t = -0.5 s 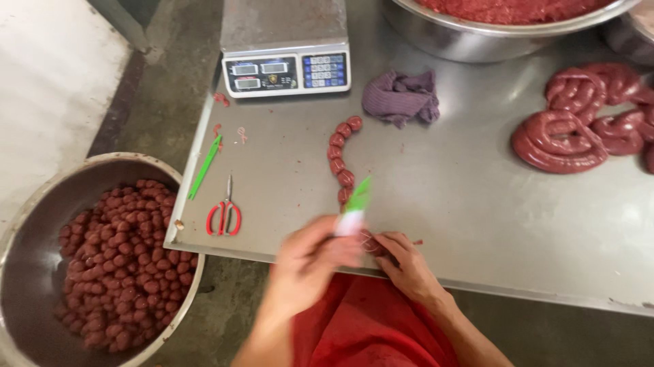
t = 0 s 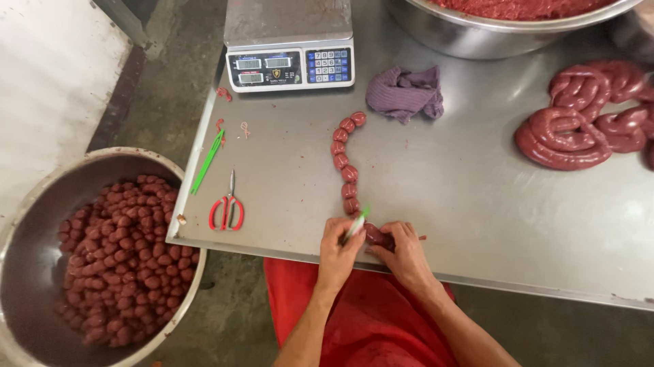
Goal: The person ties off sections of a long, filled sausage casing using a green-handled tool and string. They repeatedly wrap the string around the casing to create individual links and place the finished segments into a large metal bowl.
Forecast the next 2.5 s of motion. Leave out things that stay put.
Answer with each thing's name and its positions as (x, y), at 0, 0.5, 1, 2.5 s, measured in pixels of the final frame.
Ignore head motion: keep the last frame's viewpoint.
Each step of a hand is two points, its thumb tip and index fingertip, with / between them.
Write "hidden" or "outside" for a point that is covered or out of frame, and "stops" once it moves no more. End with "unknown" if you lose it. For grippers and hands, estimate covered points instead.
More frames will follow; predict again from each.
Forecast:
green and white string needle tool: (356, 225) (293, 234) (131, 258) (328, 316)
left hand: (363, 234)/(360, 222) outside/(314, 357) (233, 256)/(248, 237) (320, 335)/(313, 335)
right hand: (374, 246)/(382, 232) (372, 242)/(381, 235) (380, 213)/(377, 213) (400, 247)/(399, 249)

